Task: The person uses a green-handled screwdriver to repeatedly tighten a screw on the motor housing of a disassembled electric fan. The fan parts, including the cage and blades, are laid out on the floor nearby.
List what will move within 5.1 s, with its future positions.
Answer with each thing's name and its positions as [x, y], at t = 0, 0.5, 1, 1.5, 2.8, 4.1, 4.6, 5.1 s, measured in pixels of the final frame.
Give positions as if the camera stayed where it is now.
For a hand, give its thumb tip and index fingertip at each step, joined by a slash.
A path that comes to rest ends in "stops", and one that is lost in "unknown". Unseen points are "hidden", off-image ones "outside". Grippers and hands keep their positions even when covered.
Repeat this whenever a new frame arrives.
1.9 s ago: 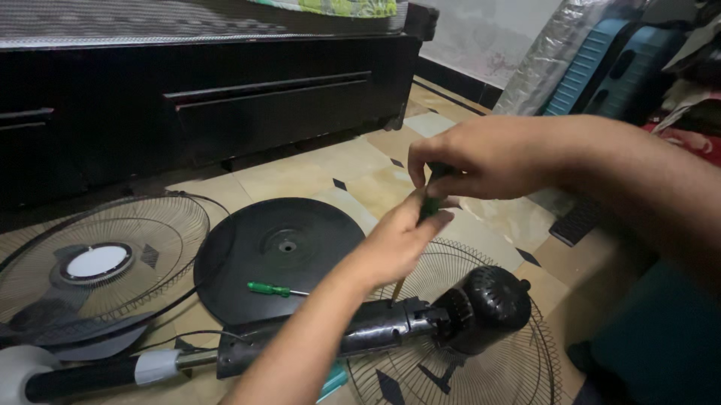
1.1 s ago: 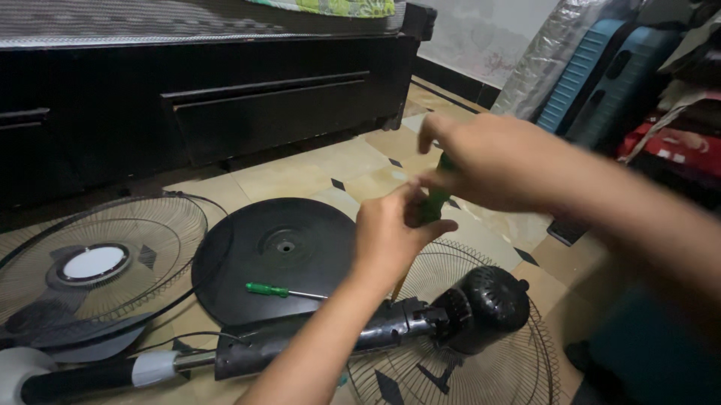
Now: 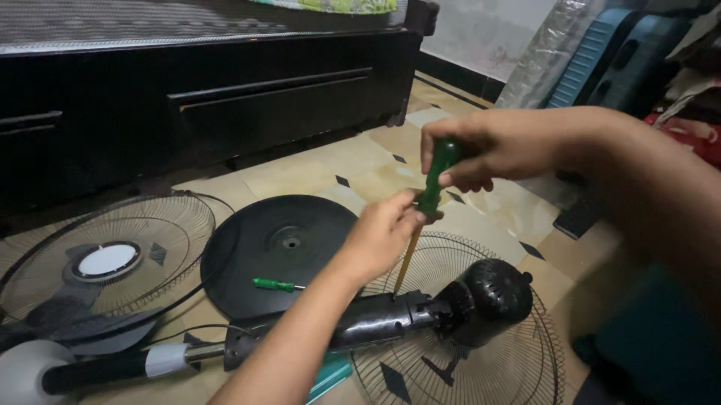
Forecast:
large green-handled screwdriver with yellow shaft: [427, 206] [428, 205] [420, 203] [432, 204] [422, 208] [541, 184] [498, 205] [473, 214]
left hand: [423, 212]/[430, 203] [427, 223]/[420, 209] [425, 241]/[416, 231] [417, 254]/[418, 246] [423, 284]/[407, 266] [391, 371]/[382, 302] [392, 367]/[386, 307] [389, 365]/[385, 306]
right hand: [432, 186]/[427, 177] [415, 176]/[419, 162] [408, 179]/[435, 147] [445, 189]/[430, 185] [415, 172]/[412, 130] [535, 143]/[550, 129] [486, 171]/[499, 156] [452, 194]/[467, 177]

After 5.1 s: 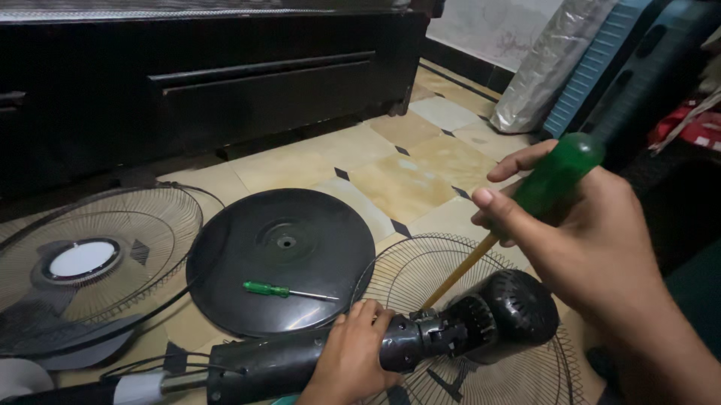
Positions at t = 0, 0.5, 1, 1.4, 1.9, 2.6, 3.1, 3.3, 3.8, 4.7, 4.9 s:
large green-handled screwdriver with yellow shaft: [507, 223] [492, 230] [473, 251] [440, 272] [431, 250] [447, 222] [472, 272] [495, 286] [470, 289] [490, 239] [496, 247]
left hand: [396, 380]/[392, 315] [399, 380]/[392, 313] [398, 382]/[390, 313] [399, 381]/[391, 313] [405, 315]/[409, 308] [414, 343]/[397, 289] [412, 368]/[396, 319] [412, 370]/[398, 320] [417, 366]/[401, 319] [420, 362]/[393, 308] [417, 363]/[393, 309]
right hand: [483, 199]/[500, 178] [462, 213]/[476, 194] [443, 250]/[460, 236] [428, 287]/[428, 273] [429, 271]/[409, 220] [449, 195]/[474, 122] [442, 266]/[462, 285] [447, 286]/[475, 297] [431, 314]/[447, 313] [459, 219]/[457, 253] [471, 240]/[473, 257]

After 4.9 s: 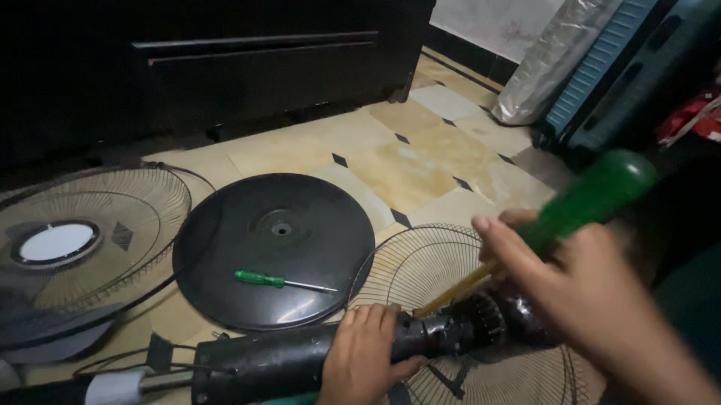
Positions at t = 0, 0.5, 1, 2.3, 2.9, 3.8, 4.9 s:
large green-handled screwdriver with yellow shaft: [518, 245] [476, 270] [458, 223] [507, 246] [622, 310] [534, 294] [527, 286]
left hand: [421, 365]/[396, 307] [422, 341]/[421, 291] [434, 302]/[409, 295] [422, 371]/[400, 299] [416, 369]/[394, 303] [417, 371]/[397, 305] [425, 370]/[399, 307]
right hand: [490, 236]/[491, 255] [473, 291]/[466, 298] [482, 209]/[478, 115] [503, 253]/[491, 259] [602, 302]/[602, 304] [513, 290]/[516, 290] [506, 296]/[502, 287]

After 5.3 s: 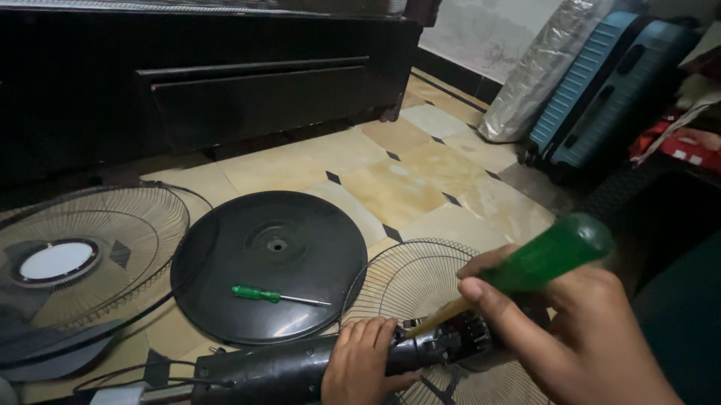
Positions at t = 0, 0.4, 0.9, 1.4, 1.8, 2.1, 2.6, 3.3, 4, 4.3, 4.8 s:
large green-handled screwdriver with yellow shaft: [488, 285] [502, 280] [518, 292] [485, 278] [490, 282] [496, 283] [478, 289] [454, 279] [425, 292] [430, 262] [515, 247]
left hand: [415, 382]/[392, 317] [415, 380]/[390, 315] [415, 381]/[387, 316] [419, 370]/[395, 322] [418, 381]/[396, 321] [417, 379]/[396, 320] [417, 379]/[393, 323] [416, 377]/[395, 325] [408, 336]/[405, 309] [406, 331]/[399, 318] [395, 322]/[390, 311]
right hand: [478, 296]/[477, 284] [488, 291]/[485, 281] [502, 298]/[498, 288] [474, 285]/[469, 279] [477, 289]/[470, 280] [481, 292]/[475, 283] [461, 303]/[454, 291] [447, 296]/[441, 287] [426, 310]/[404, 268] [418, 291]/[414, 254] [409, 280]/[395, 284]

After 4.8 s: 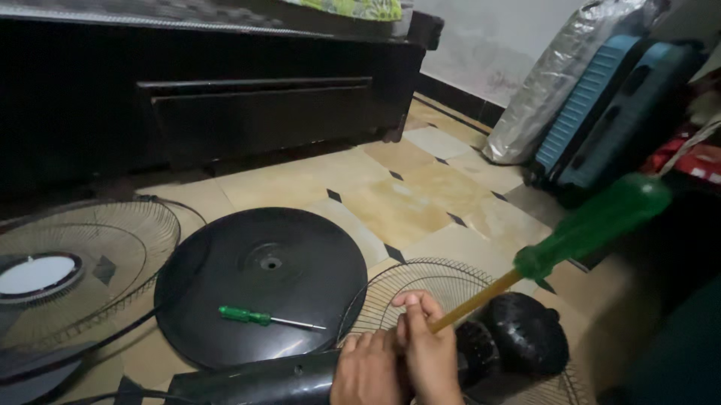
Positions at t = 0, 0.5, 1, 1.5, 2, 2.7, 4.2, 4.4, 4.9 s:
large green-handled screwdriver with yellow shaft: [530, 264] [582, 280] [667, 313] [566, 239] [563, 330] [652, 325] [575, 329] [553, 333] [503, 300]
left hand: [399, 348]/[392, 335] [426, 380]/[399, 355] [432, 386]/[396, 341] [407, 396]/[398, 341] [390, 357]/[395, 353] [410, 400]/[374, 336] [408, 403]/[372, 349] [406, 404]/[372, 349] [405, 400]/[388, 342]
right hand: [414, 300]/[399, 305] [423, 306]/[405, 312] [519, 299]/[492, 302] [427, 304]/[408, 313] [496, 323]/[515, 270] [648, 302]/[639, 296] [564, 322]/[554, 309] [546, 334]/[545, 316] [521, 324]/[534, 253]

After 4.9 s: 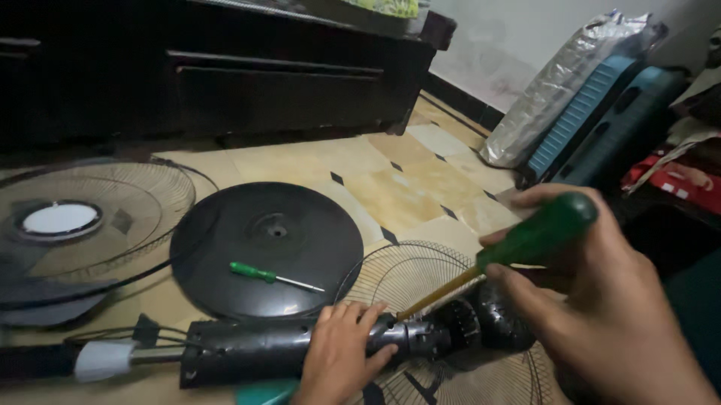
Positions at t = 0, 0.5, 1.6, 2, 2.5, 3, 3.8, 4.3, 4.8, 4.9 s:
large green-handled screwdriver with yellow shaft: [489, 261] [471, 260] [446, 224] [470, 212] [474, 217] [472, 217] [461, 220] [461, 251] [469, 243] [466, 236]
left hand: [393, 354]/[382, 304] [398, 315]/[399, 307] [393, 327]/[395, 318] [405, 325]/[393, 312] [398, 326]/[401, 310] [397, 327]/[395, 313] [396, 331]/[392, 315] [388, 329]/[390, 314] stops
right hand: [501, 280]/[518, 225] [489, 269]/[482, 245] [460, 190]/[455, 153] [483, 160]/[524, 111] [508, 185]/[505, 131] [483, 165]/[499, 119] [497, 184]/[507, 137] [488, 213]/[502, 173] [496, 210]/[551, 170] [467, 215]/[546, 165]

